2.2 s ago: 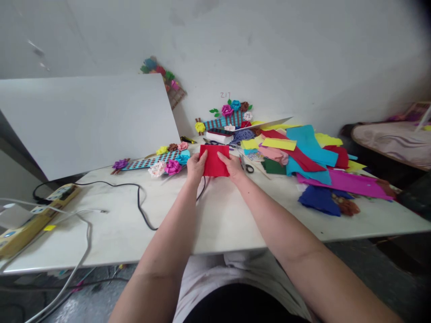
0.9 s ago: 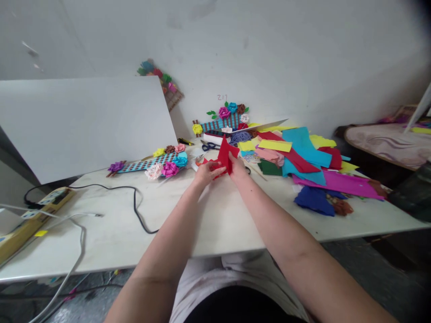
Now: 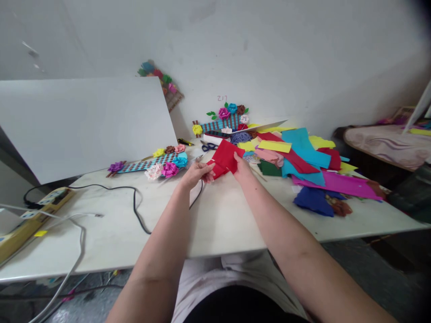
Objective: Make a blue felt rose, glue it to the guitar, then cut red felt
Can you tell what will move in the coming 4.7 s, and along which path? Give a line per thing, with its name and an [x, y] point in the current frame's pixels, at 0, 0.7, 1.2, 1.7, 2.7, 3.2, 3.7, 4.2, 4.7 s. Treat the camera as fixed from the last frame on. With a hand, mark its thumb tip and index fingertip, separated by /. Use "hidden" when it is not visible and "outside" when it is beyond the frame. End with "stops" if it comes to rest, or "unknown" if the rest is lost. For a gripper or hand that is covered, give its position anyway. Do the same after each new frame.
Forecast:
red felt strip: [226, 158] [228, 159] [228, 160] [224, 161] [219, 164] [218, 163] [223, 159] [221, 159] [226, 150]
left hand: [215, 166]/[212, 175] [215, 172]/[215, 164] [215, 173]/[219, 164] [208, 162]/[205, 162] [215, 176]/[215, 174] [216, 173]/[212, 171] [209, 167]/[207, 162] [204, 159]/[200, 154] [203, 161]/[200, 157]
right hand: [234, 152]/[232, 151] [235, 153]/[233, 153] [235, 154]/[232, 153] [231, 156]/[229, 155] [224, 159]/[224, 159] [223, 159]/[221, 158] [231, 154]/[229, 153] [228, 157]/[224, 154] [248, 146]/[246, 141]

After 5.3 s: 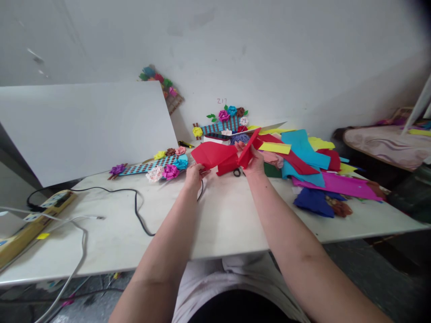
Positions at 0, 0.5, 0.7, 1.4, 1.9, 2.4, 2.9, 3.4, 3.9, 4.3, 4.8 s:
red felt strip: [226, 158] [226, 170] [221, 170] [219, 159] [224, 154] [218, 178] [225, 170] [220, 166] [223, 169] [224, 171] [220, 176]
left hand: [204, 167]/[202, 164] [199, 164]/[197, 162] [198, 164]/[196, 161] [198, 162]/[195, 159] [197, 163]/[195, 161] [196, 163]/[193, 163] [196, 164]/[193, 165] [206, 168]/[202, 167] [208, 172]/[207, 169] [210, 171]/[208, 170] [216, 167]/[216, 166]
right hand: [250, 145]/[246, 140] [242, 151]/[238, 155] [231, 166]/[228, 170] [222, 163]/[219, 163] [222, 166]/[220, 160] [215, 174]/[216, 172] [227, 160]/[223, 160] [226, 157]/[224, 155] [228, 158]/[223, 158] [227, 160]/[222, 160] [221, 163]/[220, 162]

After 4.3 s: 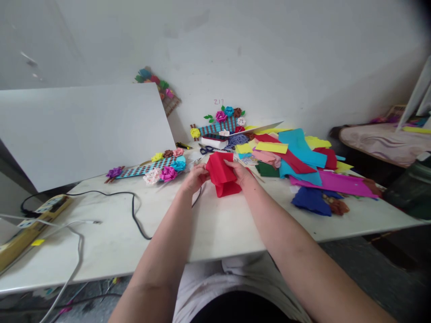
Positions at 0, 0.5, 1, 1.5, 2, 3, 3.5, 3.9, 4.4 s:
red felt strip: [222, 172] [218, 177] [219, 177] [221, 172] [223, 173] [215, 170] stops
left hand: [207, 172]/[206, 171] [214, 168]/[214, 167] [216, 166]/[216, 164] [215, 166]/[215, 170] [210, 165]/[210, 167] [203, 164]/[205, 161] [201, 164]/[206, 160] [201, 164]/[206, 159] [198, 161]/[206, 158]
right hand: [224, 161]/[219, 160] [219, 164]/[217, 163] [218, 163]/[217, 163] [226, 157]/[226, 155] [231, 155]/[230, 155] [219, 160]/[219, 159] [219, 159]/[218, 157] [216, 161]/[216, 161] [216, 162]/[215, 162]

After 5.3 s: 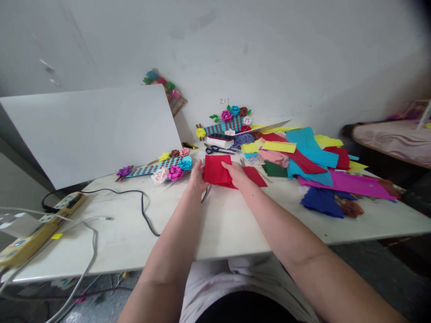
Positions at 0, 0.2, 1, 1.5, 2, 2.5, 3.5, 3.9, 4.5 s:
left hand: [201, 160]/[213, 160] [202, 160]/[214, 159] [201, 159]/[215, 159] [212, 163]/[213, 160] [215, 165]/[213, 161] [207, 161]/[212, 160] [206, 164]/[209, 161] [202, 164]/[205, 162] [207, 166]/[210, 161]
right hand: [221, 163]/[221, 162] [221, 162]/[221, 163] [222, 163]/[222, 164] [222, 164]/[222, 164] [222, 164]/[222, 163] [221, 164]/[221, 163] [220, 167]/[221, 169] [222, 168]/[221, 170] [226, 168]/[227, 171]

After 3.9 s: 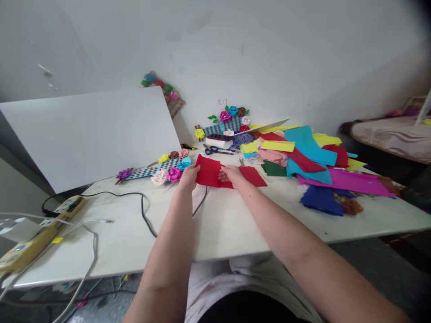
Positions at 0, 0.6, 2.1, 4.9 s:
red felt strip: [213, 173] [218, 175] [232, 173] [233, 174]
right hand: [221, 168]/[220, 171] [225, 168]/[226, 172] [206, 182]/[208, 170] [207, 180]/[209, 163]

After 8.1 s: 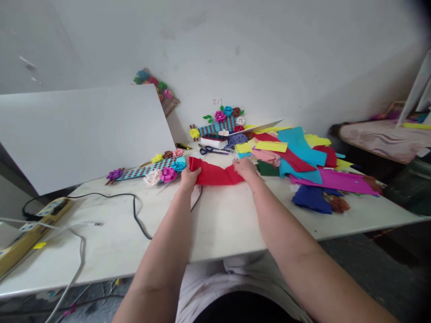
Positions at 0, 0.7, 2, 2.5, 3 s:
left hand: [203, 167]/[200, 166] [193, 164]/[191, 163] stops
right hand: [232, 161]/[234, 169] [208, 186]/[207, 181] [232, 155]/[231, 153] [234, 171]/[236, 167] unknown

